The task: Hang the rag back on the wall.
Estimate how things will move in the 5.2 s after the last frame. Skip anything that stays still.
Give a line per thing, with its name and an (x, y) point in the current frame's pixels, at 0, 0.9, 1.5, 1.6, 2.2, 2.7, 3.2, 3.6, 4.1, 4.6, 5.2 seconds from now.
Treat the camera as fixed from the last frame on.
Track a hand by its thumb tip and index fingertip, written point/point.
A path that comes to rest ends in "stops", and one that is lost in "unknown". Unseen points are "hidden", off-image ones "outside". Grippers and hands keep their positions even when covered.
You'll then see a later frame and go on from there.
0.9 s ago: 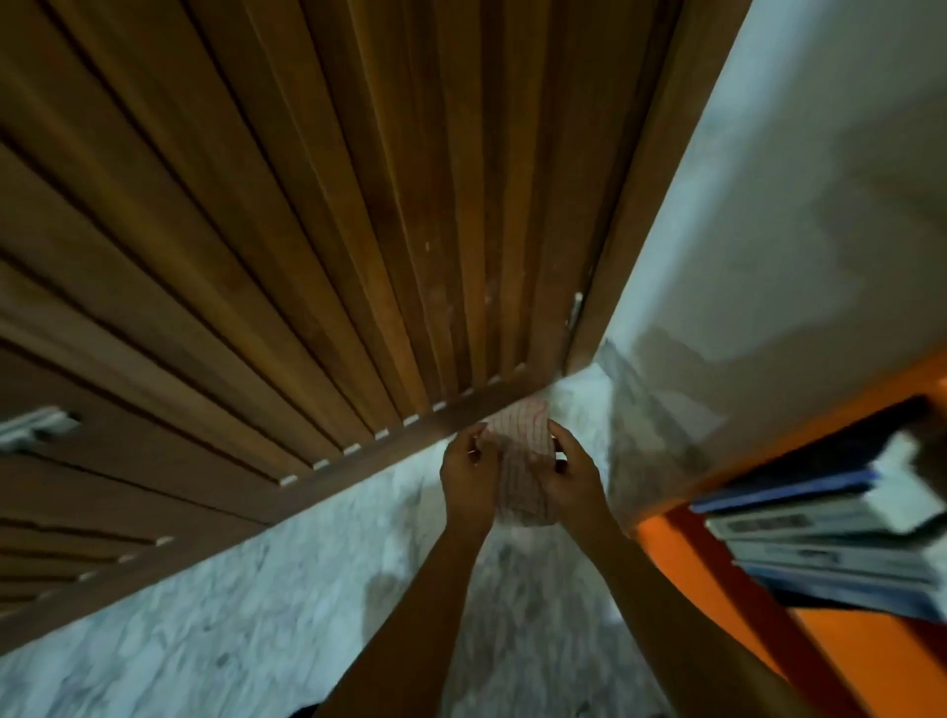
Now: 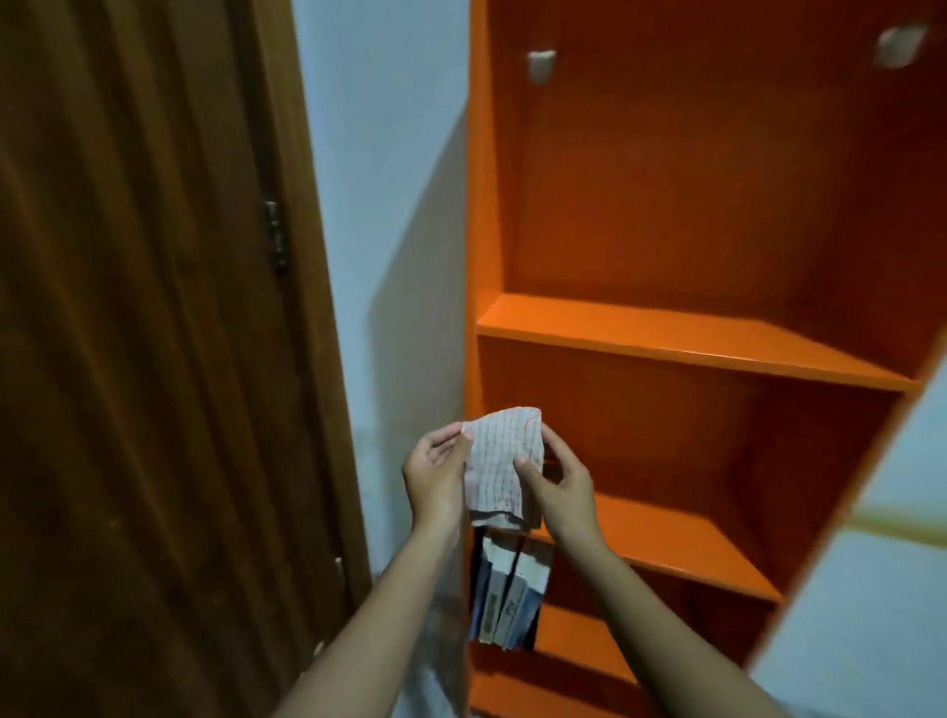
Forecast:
pink and white checked rag: (503, 465) outside outside outside outside outside outside outside outside outside outside
left hand: (467, 436)/(463, 430) outside outside outside outside outside outside outside outside outside outside
right hand: (517, 457)/(529, 421) outside outside outside outside outside outside outside outside outside outside

